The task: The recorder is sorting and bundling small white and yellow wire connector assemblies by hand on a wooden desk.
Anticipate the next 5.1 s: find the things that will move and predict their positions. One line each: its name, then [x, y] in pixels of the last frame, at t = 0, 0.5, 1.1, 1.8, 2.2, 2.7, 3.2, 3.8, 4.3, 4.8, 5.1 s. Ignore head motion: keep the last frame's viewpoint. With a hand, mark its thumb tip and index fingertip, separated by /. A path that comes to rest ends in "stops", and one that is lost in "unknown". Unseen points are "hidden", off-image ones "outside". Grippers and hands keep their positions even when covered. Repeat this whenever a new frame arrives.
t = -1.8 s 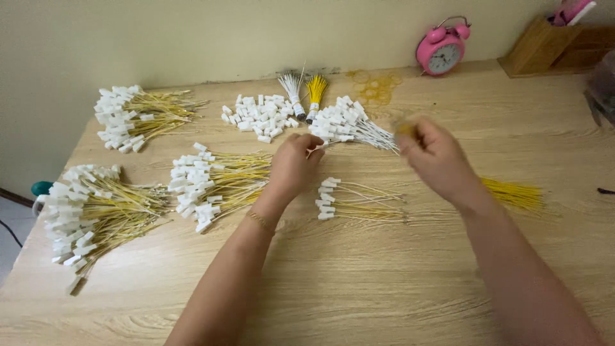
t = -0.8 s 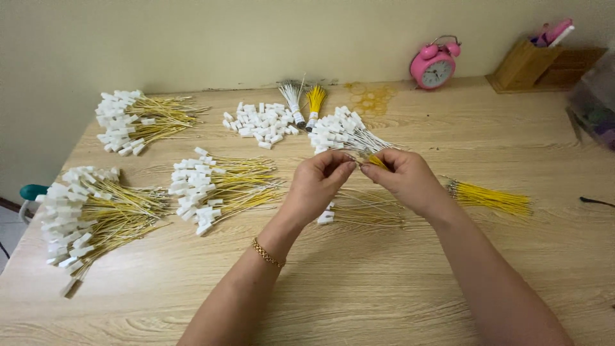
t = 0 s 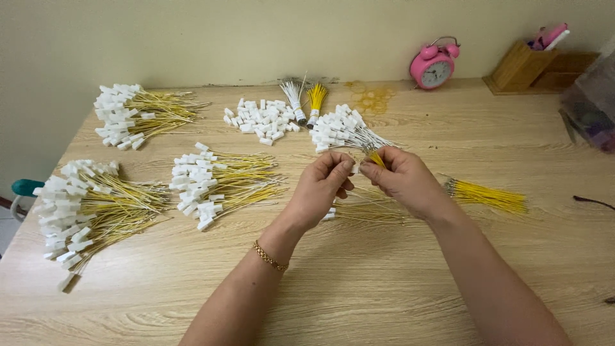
small bunch of yellow wires: [377, 160] [376, 162] [384, 161] [372, 164] [405, 135] [399, 121] [386, 139] [374, 158] [380, 156] [385, 165] [383, 167]
white connector with wire: [356, 168] [355, 171] [351, 168] [353, 173] [336, 185] hidden hidden hidden hidden hidden hidden
white connector with wire: hidden hidden hidden hidden hidden hidden [339, 136] [353, 168] [350, 170] stops
left hand: [349, 162]/[353, 168] [350, 168]/[353, 171] [343, 162]/[349, 163] [344, 168]/[349, 168] [339, 177]/[337, 175] [327, 129]/[331, 122] [331, 132]/[333, 125] [347, 169]/[350, 166] [346, 169]/[349, 168] [337, 167]/[345, 165] [338, 168]/[345, 165]
right hand: [365, 167]/[364, 168] [361, 172]/[361, 173] [370, 167]/[369, 168] [361, 173]/[368, 177] [389, 144]/[385, 158] [388, 126]/[388, 128] [373, 144]/[370, 146] [360, 169]/[361, 170] [367, 165]/[366, 169] [369, 170]/[371, 169] [366, 173]/[368, 172]

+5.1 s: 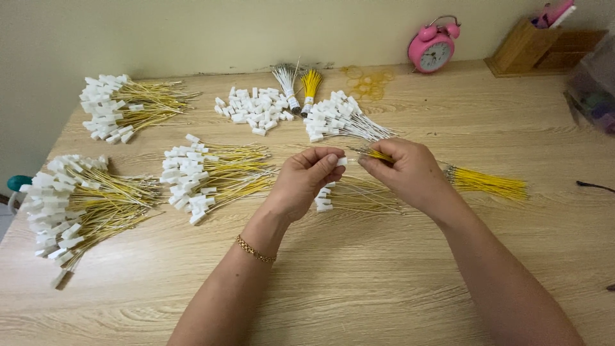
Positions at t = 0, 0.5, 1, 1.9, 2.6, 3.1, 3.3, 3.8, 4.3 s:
small bunch of yellow wires: [379, 155] [371, 153] [380, 142] [391, 121] [368, 151] [382, 149] [379, 151] [368, 150] [400, 120]
white connector with wire: [343, 161] [345, 164] [337, 173] hidden hidden hidden hidden hidden hidden
white connector with wire: hidden hidden hidden [349, 120] [346, 154] [346, 155] [347, 157] [348, 159] [335, 176]
left hand: [333, 156]/[341, 154] [335, 158]/[343, 155] [338, 163]/[343, 161] [343, 121]/[344, 116] [341, 153]/[345, 155] [336, 152]/[344, 148] [337, 153]/[345, 150] [337, 154]/[345, 152] [331, 170]/[332, 169]
right hand: [361, 162]/[364, 160] [359, 160]/[364, 163] [363, 153]/[363, 165] [383, 125]/[381, 127] [353, 159]/[354, 156] [367, 154]/[368, 157] [364, 156]/[370, 161] [358, 160]/[366, 164] [386, 129]/[380, 138]

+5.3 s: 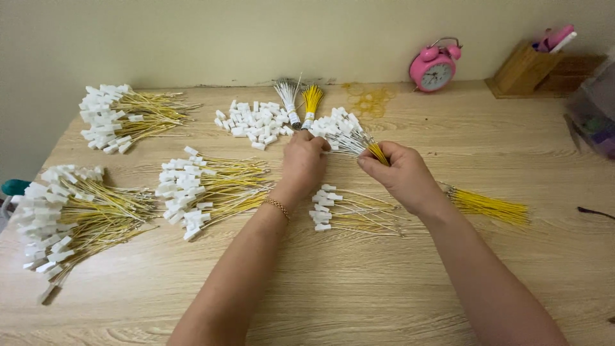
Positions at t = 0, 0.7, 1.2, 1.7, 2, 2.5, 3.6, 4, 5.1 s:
small bunch of yellow wires: [379, 154] [362, 175] [355, 185] [359, 190] [360, 193] [353, 187] [373, 161] [367, 169] [379, 180]
white connector with wire: [332, 150] [331, 179] [335, 191] [336, 195] [338, 198] [336, 195] hidden hidden hidden
white connector with wire: hidden hidden hidden hidden hidden hidden [333, 153] [343, 177] [341, 184]
left hand: [322, 156]/[326, 149] [318, 173]/[333, 179] [325, 178]/[333, 196] [331, 181]/[338, 200] [333, 187]/[341, 203] [333, 186]/[336, 195] [326, 161]/[329, 154] [337, 179]/[340, 173] [329, 182]/[333, 167]
right hand: [362, 161]/[360, 161] [349, 184]/[353, 176] [346, 195]/[348, 182] [348, 195]/[352, 196] [348, 199]/[349, 200] [347, 194]/[349, 196] [359, 167]/[359, 171] [352, 177]/[351, 179] [360, 186]/[365, 184]

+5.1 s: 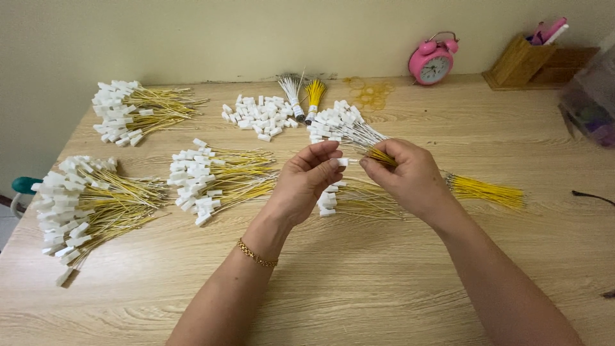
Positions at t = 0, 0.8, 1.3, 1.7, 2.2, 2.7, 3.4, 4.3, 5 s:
small bunch of yellow wires: [381, 157] [376, 159] [375, 156] [377, 157] [364, 163] [415, 122] [372, 145] [372, 156] [378, 158]
white connector with wire: [345, 161] [345, 165] [344, 165] [345, 165] [347, 170] [335, 182] hidden hidden hidden
white connector with wire: hidden hidden hidden hidden hidden hidden [332, 136] [351, 165] [349, 163]
left hand: [333, 161]/[337, 146] [333, 162]/[335, 149] [333, 160]/[336, 150] [334, 161]/[336, 151] [336, 167]/[339, 158] [329, 176]/[328, 167] [324, 138]/[324, 131] [346, 162]/[350, 160] [342, 163]/[344, 150]
right hand: [364, 162]/[369, 161] [364, 166]/[369, 167] [363, 165]/[365, 166] [364, 165]/[366, 162] [354, 170]/[357, 172] [404, 122]/[394, 126] [367, 151]/[366, 150] [362, 163]/[360, 164] [362, 162]/[366, 165]

